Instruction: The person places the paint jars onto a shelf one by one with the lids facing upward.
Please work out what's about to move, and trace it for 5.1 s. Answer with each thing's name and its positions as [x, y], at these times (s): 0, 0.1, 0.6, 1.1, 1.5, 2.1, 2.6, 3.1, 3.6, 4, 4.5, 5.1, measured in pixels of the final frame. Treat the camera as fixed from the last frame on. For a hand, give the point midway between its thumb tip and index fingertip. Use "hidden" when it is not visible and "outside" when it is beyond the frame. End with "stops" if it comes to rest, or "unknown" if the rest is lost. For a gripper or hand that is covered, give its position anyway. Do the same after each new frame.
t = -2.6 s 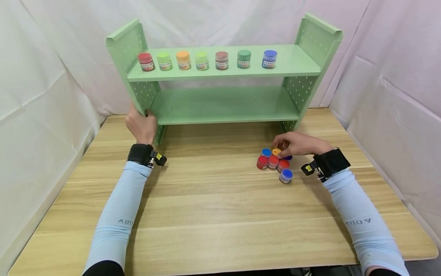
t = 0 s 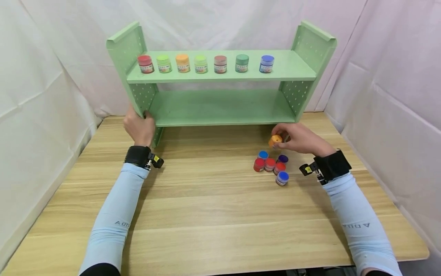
orange paint jar: [276, 141] [275, 137] [282, 120] [279, 113] [278, 108] stops
right hand: [275, 142] [276, 138] [283, 120] [280, 113] [277, 111] [277, 107] [278, 97] [282, 130] [284, 153] [285, 159] [284, 159] [281, 152]

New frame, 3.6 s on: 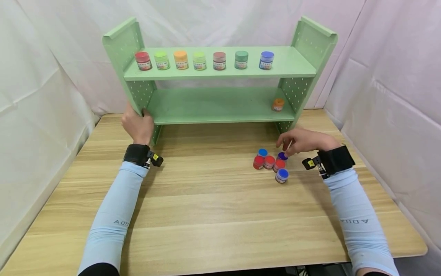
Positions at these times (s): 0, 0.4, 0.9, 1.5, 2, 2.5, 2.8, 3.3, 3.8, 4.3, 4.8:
dark purple paint jar: [283, 157] [283, 157] [282, 156] [280, 150] [279, 148] [279, 148] [278, 148] [278, 143] [279, 127] [272, 114] [267, 108]
right hand: [284, 151] [284, 157] [284, 157] [281, 149] [279, 147] [279, 149] [279, 148] [280, 142] [281, 127] [273, 113] [266, 107]

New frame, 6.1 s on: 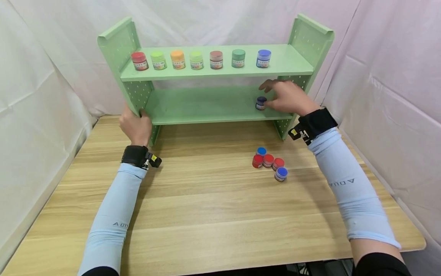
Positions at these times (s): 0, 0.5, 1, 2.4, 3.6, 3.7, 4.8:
red paint jar: [278, 164] [278, 164] [278, 164] [278, 163] [276, 145] stops
right hand: [263, 97] [265, 121] [274, 144] [279, 164] [275, 142] [275, 142] [273, 145]

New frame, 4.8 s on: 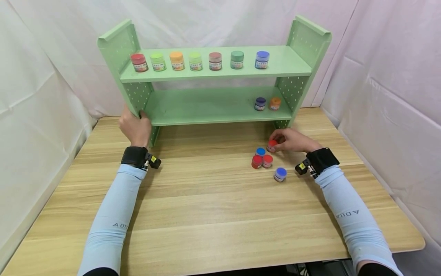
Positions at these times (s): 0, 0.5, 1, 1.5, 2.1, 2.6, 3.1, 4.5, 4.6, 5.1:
red paint jar: [272, 146] [271, 143] [266, 137] [256, 119] [245, 109] [244, 104] stops
right hand: [272, 146] [271, 143] [267, 138] [255, 119] [242, 109] [241, 103] [242, 102] [265, 136] [265, 138] [266, 142]

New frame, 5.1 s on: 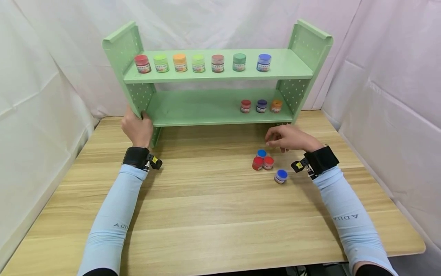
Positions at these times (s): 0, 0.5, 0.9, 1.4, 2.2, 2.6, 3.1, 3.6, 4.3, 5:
light blue paint jar: [261, 155] [261, 155] [261, 155] [261, 154] [263, 152] [266, 149] [268, 148] [268, 148] [268, 148] [267, 144]
right hand: [268, 144] [267, 149] [265, 153] [261, 153] [263, 151] [266, 148] [270, 142] [268, 147] [267, 148] [267, 143]

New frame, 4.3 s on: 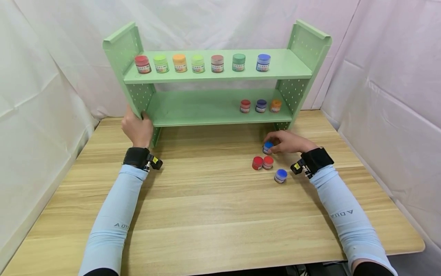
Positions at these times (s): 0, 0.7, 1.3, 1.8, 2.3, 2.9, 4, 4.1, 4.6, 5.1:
light blue paint jar: [268, 147] [267, 144] [265, 138] [256, 127] [236, 116] [230, 112] [229, 107] stops
right hand: [267, 148] [267, 142] [264, 138] [256, 125] [235, 114] [228, 110] [226, 103] [225, 102] [225, 105] [244, 127]

